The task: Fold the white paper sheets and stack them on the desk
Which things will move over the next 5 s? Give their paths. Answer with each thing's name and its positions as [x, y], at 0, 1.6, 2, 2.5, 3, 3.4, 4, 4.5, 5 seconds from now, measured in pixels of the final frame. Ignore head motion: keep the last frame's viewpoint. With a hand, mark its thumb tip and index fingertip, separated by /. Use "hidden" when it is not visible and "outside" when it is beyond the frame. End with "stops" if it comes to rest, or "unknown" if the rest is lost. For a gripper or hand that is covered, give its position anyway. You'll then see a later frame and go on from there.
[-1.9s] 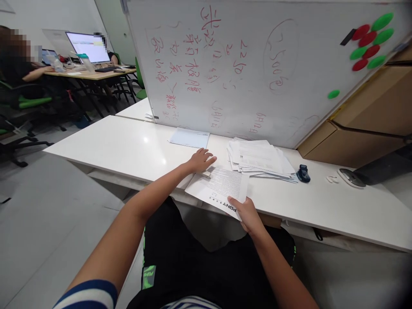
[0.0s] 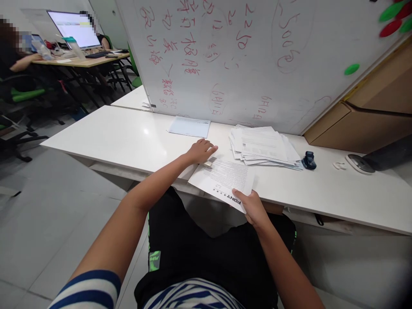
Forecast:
white paper sheets with PONY logo: [224, 182] [223, 181] [231, 187] [261, 194] [263, 195] [254, 195] [249, 195] [255, 193] [256, 190]
left hand: [217, 147]/[214, 149] [220, 155]/[216, 147] [212, 141]/[209, 140] [213, 144]/[210, 142] [211, 138]/[211, 138] [222, 191]/[229, 195] [215, 186]/[217, 185] [215, 196]/[218, 192] [215, 198]/[216, 194]
right hand: [233, 188]/[233, 184] [233, 188]/[233, 185] [241, 195]/[242, 192] [272, 210]/[277, 198] [271, 209]/[276, 197] [268, 210]/[273, 199] unknown

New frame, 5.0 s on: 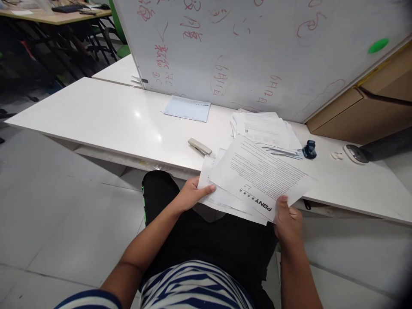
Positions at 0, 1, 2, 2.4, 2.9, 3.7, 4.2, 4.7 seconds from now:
white paper sheets with PONY logo: [256, 179] [250, 165] [192, 103] [187, 108] stops
white printed paper sheets: [265, 130] [265, 130] [265, 130] [260, 127] [264, 125] [269, 124] [271, 127] [281, 132]
left hand: [216, 187]/[216, 182] [214, 167]/[214, 162] [190, 98]/[183, 97] [240, 119]/[233, 115] [266, 134]/[264, 133] [256, 119]/[251, 121] [243, 115]/[245, 123] [259, 119]/[254, 129]
right hand: [277, 200]/[268, 202] [260, 176]/[261, 167] [249, 142]/[256, 134] [261, 140]/[257, 135] [263, 141]/[257, 141] [276, 136]/[298, 128] [288, 142]/[292, 138] [303, 148]/[299, 147]

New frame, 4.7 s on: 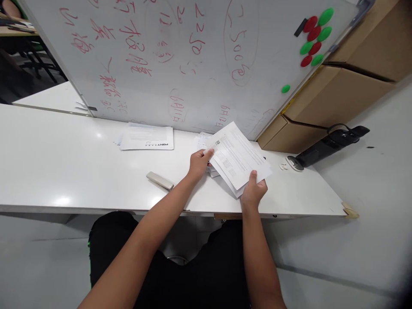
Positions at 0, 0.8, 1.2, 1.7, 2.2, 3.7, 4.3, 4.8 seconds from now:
white printed paper sheets: [237, 157] [260, 152] [259, 153] [255, 176] [225, 209] [218, 179] [219, 194] [208, 212]
single white printed sheet: hidden [219, 151] [218, 151] [198, 144] [226, 204] hidden hidden hidden
left hand: [215, 149]/[213, 157] [219, 169]/[214, 153] [219, 166]/[214, 158] [188, 162]/[189, 158] [212, 217]/[219, 215] [202, 189]/[202, 180] [198, 206]/[199, 202] [175, 171]/[175, 166]
right hand: [256, 171]/[254, 169] [261, 172]/[260, 179] [262, 171]/[259, 178] [277, 191]/[275, 188] [256, 203]/[245, 200] [227, 192]/[227, 184] [229, 206]/[228, 196] [223, 222]/[221, 215]

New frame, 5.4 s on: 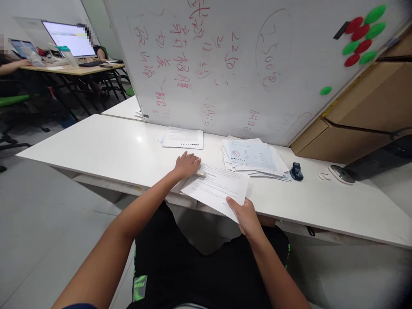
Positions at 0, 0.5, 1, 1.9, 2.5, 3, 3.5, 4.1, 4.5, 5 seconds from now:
white printed paper sheets: [217, 191] [216, 189] [218, 189] [218, 192] [248, 166] [248, 167] [264, 177] [193, 130] [181, 137] [181, 137]
left hand: [198, 158]/[199, 159] [200, 157]/[196, 157] [213, 156]/[204, 148] [206, 150]/[200, 149] [231, 170]/[231, 164] [234, 173]/[232, 170] [234, 180]/[235, 180] [184, 133]/[181, 133] [174, 131]/[158, 117] [245, 175]/[233, 160]
right hand: [227, 195]/[227, 192] [227, 194]/[226, 192] [228, 194]/[228, 192] [230, 200]/[230, 197] [263, 179]/[260, 173] [259, 180]/[259, 179] [278, 179]/[278, 174] [285, 178]/[268, 173] [262, 174]/[259, 173] [233, 158]/[239, 149]

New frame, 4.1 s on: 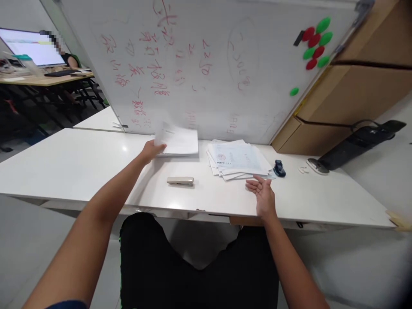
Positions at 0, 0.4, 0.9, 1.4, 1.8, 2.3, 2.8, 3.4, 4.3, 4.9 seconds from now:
white printed paper sheets: [177, 141] [166, 148] stops
light blue forms with red stamp: [237, 157] [237, 157] [237, 157] [237, 144] [236, 144] [229, 146] [224, 146] [225, 142] [206, 189] [211, 185]
left hand: [167, 145]/[164, 144] [158, 144]/[139, 131] [232, 182]/[220, 167] [226, 166]/[216, 157] [229, 166]/[219, 154] [225, 165]/[213, 154] [226, 164]/[216, 151] [225, 160]/[215, 148] [192, 190]/[199, 185] [197, 185]/[200, 185]
right hand: [270, 181]/[254, 178] [248, 180]/[246, 178] [220, 165]/[225, 155] [232, 154]/[229, 156] [222, 165]/[225, 154] [232, 155]/[228, 158] [228, 158]/[225, 156] [231, 160]/[225, 153] [231, 184]/[243, 166] [226, 189]/[220, 184]

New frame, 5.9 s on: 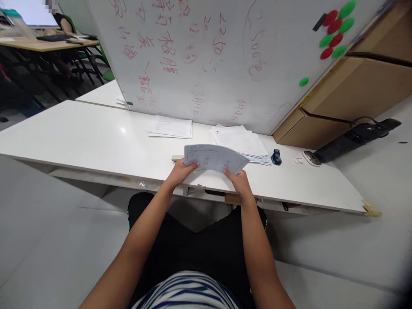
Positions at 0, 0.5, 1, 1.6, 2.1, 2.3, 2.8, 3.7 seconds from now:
light blue forms with red stamp: [215, 158] [216, 159] [213, 160] [224, 157] [235, 158] [226, 165] [207, 162] [211, 162]
beige stapler: [180, 159] [180, 159] [180, 159] [180, 159] [180, 159] [180, 159] [187, 160] [189, 159]
left hand: [200, 163]/[199, 159] [201, 164]/[201, 160] [199, 161]/[199, 159] [175, 151]/[179, 147] [194, 145]/[190, 138] [194, 145]/[191, 138] [194, 145]/[192, 140] [196, 149]/[190, 140]
right hand: [224, 170]/[224, 166] [229, 168]/[227, 164] [231, 167]/[228, 162] [240, 165]/[240, 159] [248, 167]/[249, 163] [242, 169]/[241, 167] [221, 163]/[218, 164] [225, 165]/[224, 164]

